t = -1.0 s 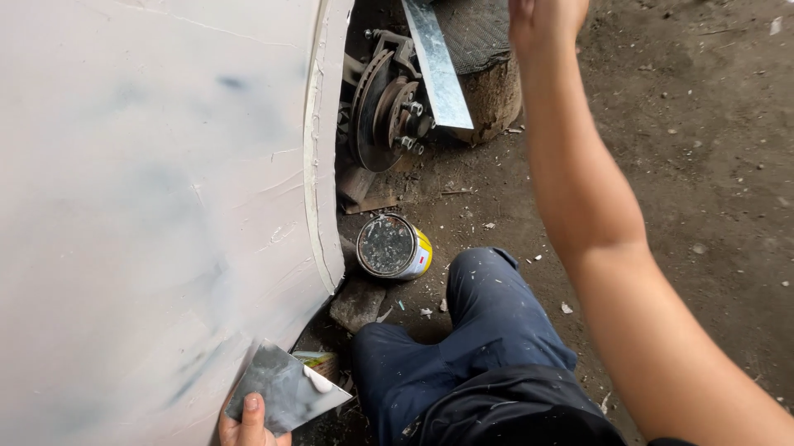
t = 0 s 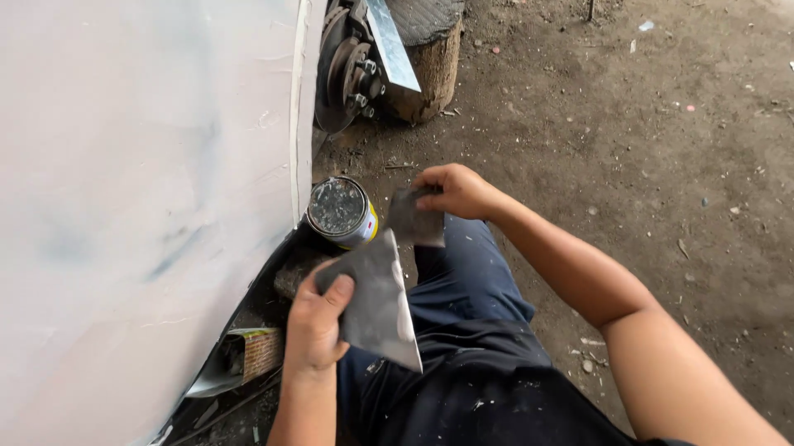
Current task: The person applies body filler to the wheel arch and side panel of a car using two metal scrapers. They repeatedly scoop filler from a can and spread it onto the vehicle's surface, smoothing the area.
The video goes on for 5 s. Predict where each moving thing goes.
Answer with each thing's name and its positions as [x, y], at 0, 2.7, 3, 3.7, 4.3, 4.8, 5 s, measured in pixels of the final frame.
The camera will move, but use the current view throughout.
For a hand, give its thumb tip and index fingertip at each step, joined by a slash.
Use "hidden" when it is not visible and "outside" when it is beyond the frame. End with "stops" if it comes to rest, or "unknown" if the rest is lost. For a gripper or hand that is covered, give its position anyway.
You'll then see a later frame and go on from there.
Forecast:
large trapezoid metal scraper: [375, 301] hidden [401, 267] [443, 127] [444, 170] [448, 185] [446, 187]
small rectangular metal scraper: [417, 217] outside outside [491, 66] outside outside [402, 3]
right hand: [422, 206]/[417, 192] outside outside [522, 76]/[488, 68] outside [424, 19]/outside [412, 37]/outside

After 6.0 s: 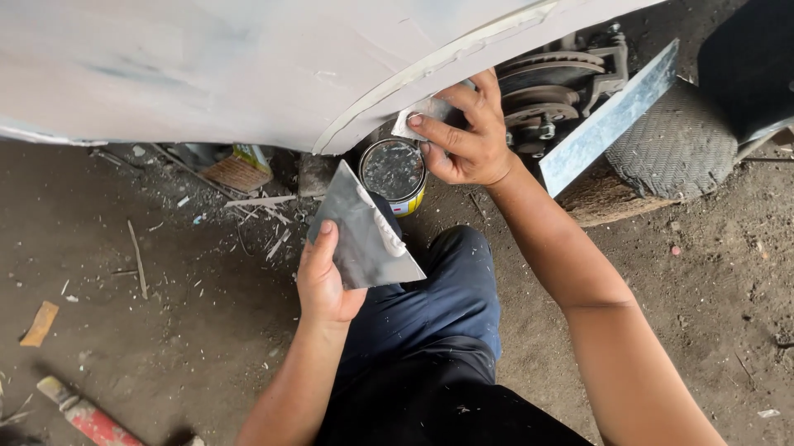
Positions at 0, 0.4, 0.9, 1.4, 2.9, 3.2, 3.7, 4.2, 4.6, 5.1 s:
large trapezoid metal scraper: [360, 235] [342, 235] [342, 238] [389, 250] [505, 245] [506, 233] [484, 237] [538, 241] [521, 226] [510, 235]
small rectangular metal scraper: [426, 115] [425, 121] [410, 130] [452, 191] [562, 267] [540, 278] [540, 275] [569, 258] [536, 267] [546, 270]
left hand: [329, 224]/[343, 201] [309, 230]/[320, 205] [307, 235]/[317, 209] [360, 245]/[367, 220] [487, 224]/[498, 215] [482, 209]/[490, 200] [466, 217]/[469, 205] [521, 254]/[527, 236] [512, 235]/[518, 220] [497, 214]/[508, 208]
right hand: [427, 140]/[414, 120] [429, 141]/[412, 126] [421, 148]/[396, 140] [462, 231]/[460, 204] [554, 318]/[553, 282] [515, 314]/[514, 298] [541, 311]/[534, 272] [544, 303]/[543, 267] [523, 308]/[519, 279] [538, 315]/[535, 285]

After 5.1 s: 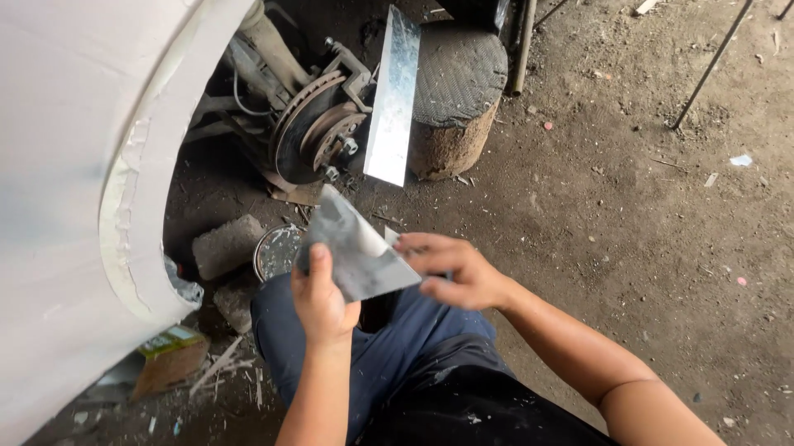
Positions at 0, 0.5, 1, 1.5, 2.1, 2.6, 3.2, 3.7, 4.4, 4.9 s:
large trapezoid metal scraper: [351, 251] [407, 214] [358, 300] outside hidden outside hidden hidden outside outside
small rectangular metal scraper: [402, 250] [428, 221] outside outside hidden hidden hidden outside [25, 401] [10, 406]
left hand: [321, 250]/[333, 232] [400, 236]/[396, 215] [313, 297]/[305, 251] outside unknown
right hand: [426, 289]/[403, 269] [441, 272]/[417, 241] outside outside unknown

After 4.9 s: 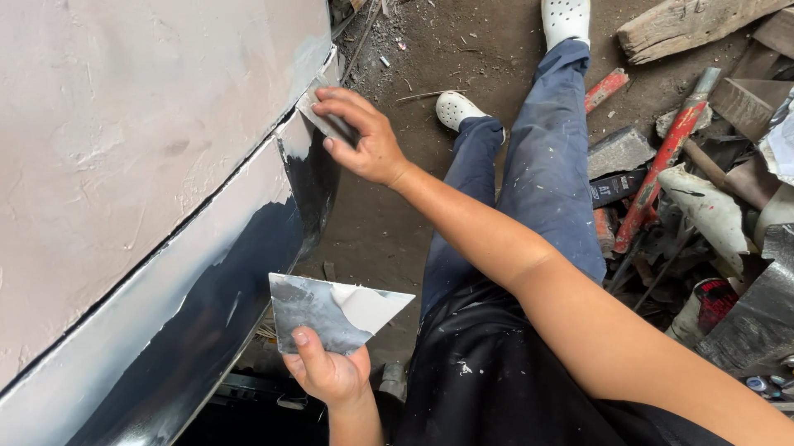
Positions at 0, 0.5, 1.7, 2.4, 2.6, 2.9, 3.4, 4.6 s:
large trapezoid metal scraper: [330, 312] [329, 314] [337, 266] [445, 354] outside outside outside hidden
small rectangular metal scraper: [326, 116] [328, 135] [404, 264] [549, 332] [616, 418] outside outside outside
left hand: [303, 336]/[303, 298] [302, 335]/[297, 296] [338, 288]/[314, 265] [417, 377]/[414, 327] outside outside outside unknown
right hand: [331, 142]/[318, 110] [325, 160]/[318, 126] [422, 310]/[390, 290] [578, 386]/[553, 346] outside/[597, 437] outside outside outside

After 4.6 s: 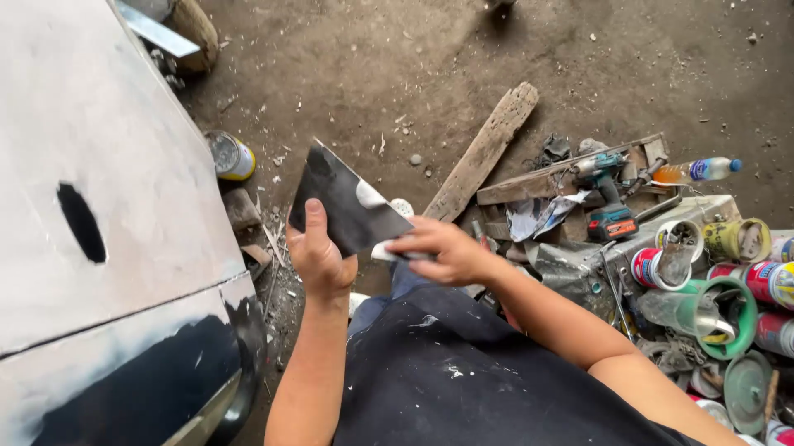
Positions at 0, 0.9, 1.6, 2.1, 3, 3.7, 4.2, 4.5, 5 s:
large trapezoid metal scraper: [344, 207] [445, 40] [448, 41] [458, 50] [425, 44] [438, 100] [374, 166] [267, 274] [263, 320]
small rectangular metal scraper: [397, 243] [478, 154] [474, 159] [473, 161] [468, 161] [462, 122] [412, 187] [358, 248] [326, 313]
left hand: [313, 201]/[305, 177] [425, 34]/[432, 28] [430, 37]/[437, 37] [442, 43]/[446, 42] [407, 44]/[414, 40] [441, 108]/[430, 79] [355, 176]/[351, 161] [251, 291]/[258, 272] [275, 339]/[257, 327]
right hand: [413, 261]/[390, 239] [480, 167]/[470, 148] [476, 171]/[467, 152] [476, 171]/[468, 155] [471, 173]/[462, 158] [463, 134]/[441, 114] [440, 208]/[412, 176] [378, 268]/[352, 253] [355, 336]/[326, 331]

